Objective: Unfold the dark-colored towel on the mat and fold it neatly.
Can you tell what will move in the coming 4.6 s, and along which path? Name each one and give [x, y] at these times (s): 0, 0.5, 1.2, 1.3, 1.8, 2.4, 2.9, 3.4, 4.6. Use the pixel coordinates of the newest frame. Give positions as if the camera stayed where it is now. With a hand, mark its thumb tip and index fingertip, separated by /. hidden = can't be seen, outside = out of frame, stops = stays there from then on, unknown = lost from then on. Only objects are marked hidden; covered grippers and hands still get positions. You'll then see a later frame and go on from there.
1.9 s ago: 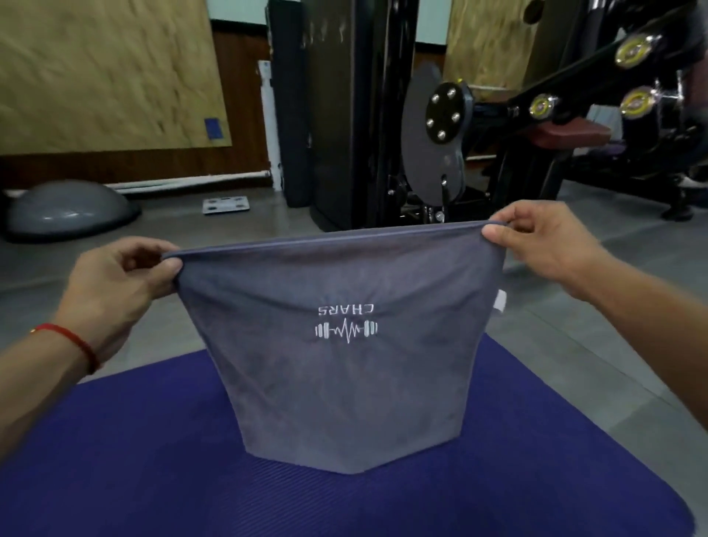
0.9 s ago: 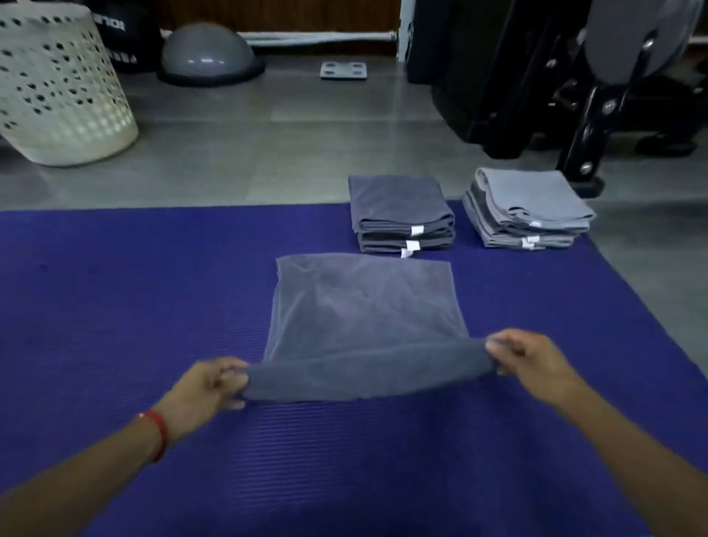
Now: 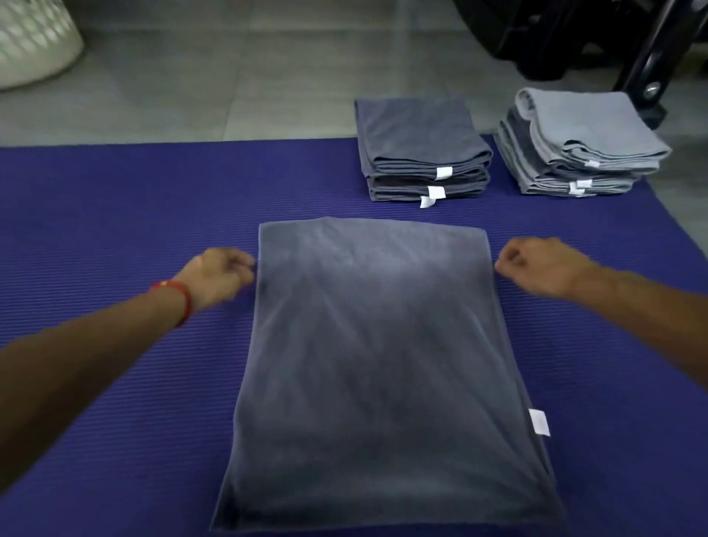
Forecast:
dark gray towel with logo: [382, 365] [381, 343] [380, 348] stops
left hand: [252, 278]/[256, 271] [275, 222]/[272, 228] [272, 227]/[256, 219] [308, 263]/[299, 239] [339, 452]/[348, 398] [255, 499]/[258, 493] [259, 533]/[257, 524] [252, 491]/[253, 488] [263, 529]/[292, 521]
right hand: [495, 263]/[502, 268] [463, 222]/[474, 236] [464, 228]/[477, 214] [425, 269]/[431, 242] [483, 375]/[486, 332] [519, 478]/[514, 465] [517, 501]/[524, 492] [524, 479]/[528, 478] [497, 463]/[492, 452]

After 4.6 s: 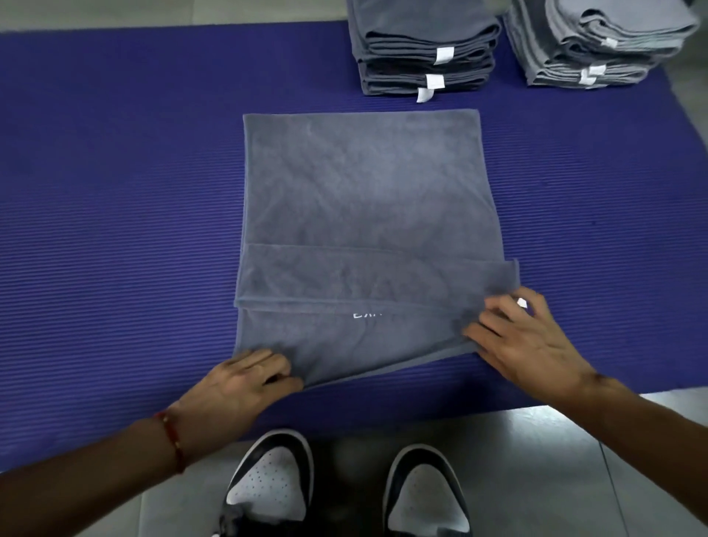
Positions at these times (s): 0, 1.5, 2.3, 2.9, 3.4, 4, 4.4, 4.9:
dark gray towel with logo: [371, 244] [374, 255] [375, 231] [377, 287] [373, 271] [374, 269] [376, 269] [322, 272]
left hand: [270, 389]/[295, 385] [247, 402]/[259, 382] [235, 233]/[245, 235] [220, 251]/[227, 256] [234, 221]/[236, 232] [339, 316]/[358, 283] [348, 321]/[366, 284] [351, 211]/[367, 229]
right hand: [478, 336]/[475, 329] [519, 384]/[514, 360] [522, 221]/[518, 237] [527, 228]/[520, 241] [492, 210]/[500, 211] [482, 244]/[513, 253] [477, 245]/[499, 247] [357, 233]/[367, 212]

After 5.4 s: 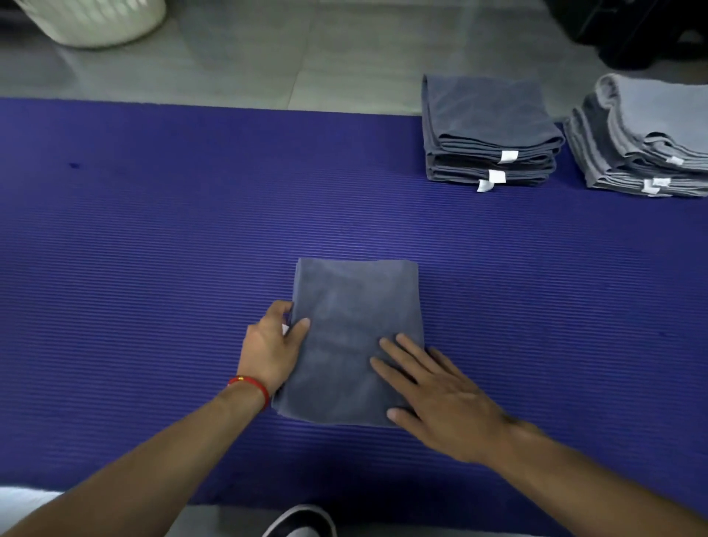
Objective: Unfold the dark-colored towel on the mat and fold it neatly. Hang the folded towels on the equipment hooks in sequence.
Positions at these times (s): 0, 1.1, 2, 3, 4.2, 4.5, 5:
dark gray towel with logo: [352, 338] [361, 337] [484, 213] [494, 114] stops
left hand: [307, 317]/[298, 307] [341, 293]/[344, 275] [445, 160]/[446, 162] unknown
right hand: [388, 406]/[375, 356] [416, 380]/[430, 368] [584, 200]/[581, 200] unknown

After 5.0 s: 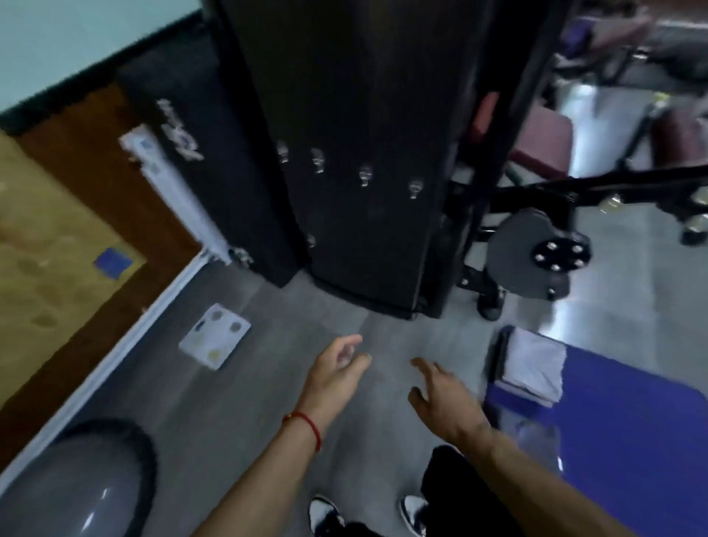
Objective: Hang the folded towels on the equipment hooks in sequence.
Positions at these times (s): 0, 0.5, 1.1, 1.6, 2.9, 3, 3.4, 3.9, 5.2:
dark gray towel with logo: [533, 441] [533, 441] [533, 441] [529, 460] [393, 231] [352, 206] [226, 93] [199, 17] [222, 18]
left hand: [367, 357]/[365, 338] [506, 376]/[512, 359] [473, 398]/[478, 391] [466, 389]/[471, 383] [402, 209]/[407, 208] [358, 179]/[369, 166] [239, 45]/[245, 32] outside outside
right hand: [410, 387]/[413, 358] [504, 450]/[509, 446] [507, 426]/[506, 407] [510, 425]/[512, 416] [420, 204]/[428, 200] [375, 173]/[384, 171] [238, 29]/[237, 28] outside outside

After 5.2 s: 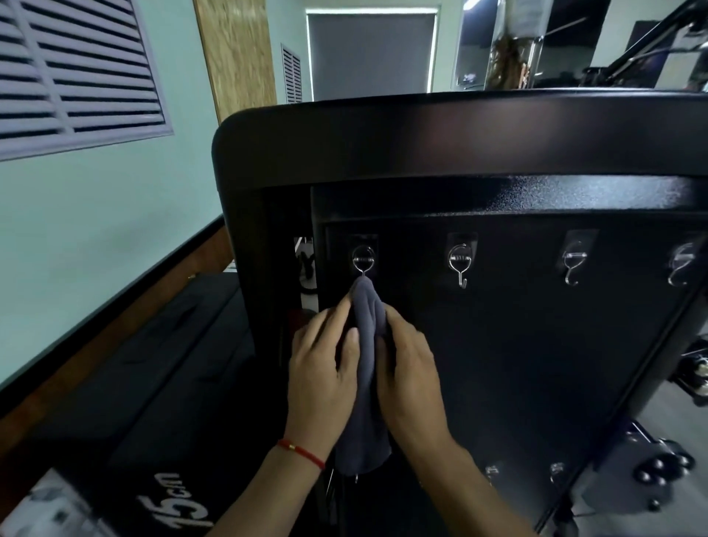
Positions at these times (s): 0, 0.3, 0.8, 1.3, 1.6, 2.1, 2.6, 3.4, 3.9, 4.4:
dark gray towel with logo: [365, 376] [369, 360] [360, 364] [335, 367] stops
left hand: [353, 330]/[348, 296] [388, 388]/[349, 327] [331, 402]/[314, 358] [353, 435]/[351, 409] outside/[584, 530] outside outside outside outside outside
right hand: [388, 326]/[363, 327] [396, 371]/[387, 339] [408, 416]/[412, 370] [495, 463]/[500, 415] outside outside outside outside outside outside

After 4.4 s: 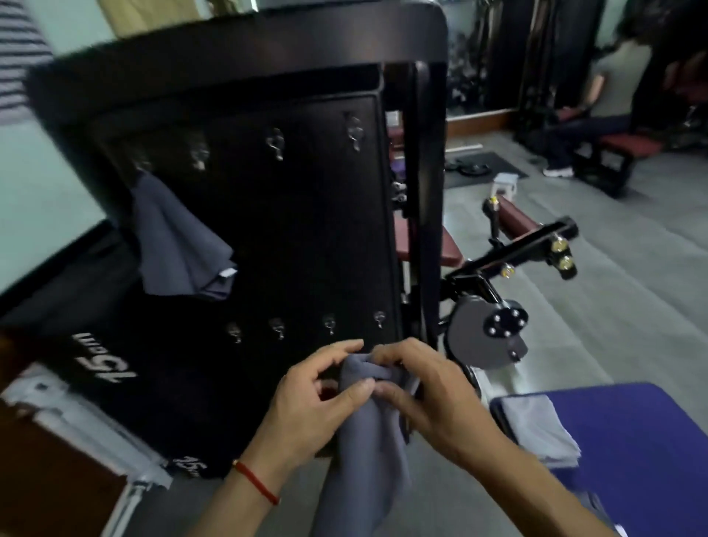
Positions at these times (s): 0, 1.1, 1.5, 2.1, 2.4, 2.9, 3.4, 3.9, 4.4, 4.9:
dark gray towel: [365, 448] [218, 232] [211, 229] [231, 232] [232, 227] [220, 228] [218, 220] hidden hidden hidden
left hand: [373, 384]/[367, 345] [187, 178]/[190, 183] [192, 168]/[188, 168] [213, 218]/[213, 202] [220, 217]/[209, 200] [209, 264]/[194, 235] [226, 261]/[231, 234] [401, 309]/[410, 294] [561, 415]/[560, 402] [533, 461]/[533, 450]
right hand: [373, 383]/[374, 367] [201, 166]/[211, 178] [212, 162]/[218, 164] [231, 192]/[228, 180] [252, 217]/[245, 205] [219, 227]/[238, 217] [252, 255]/[268, 234] [445, 378]/[456, 367] [601, 517]/[603, 511] [564, 523]/[563, 511]

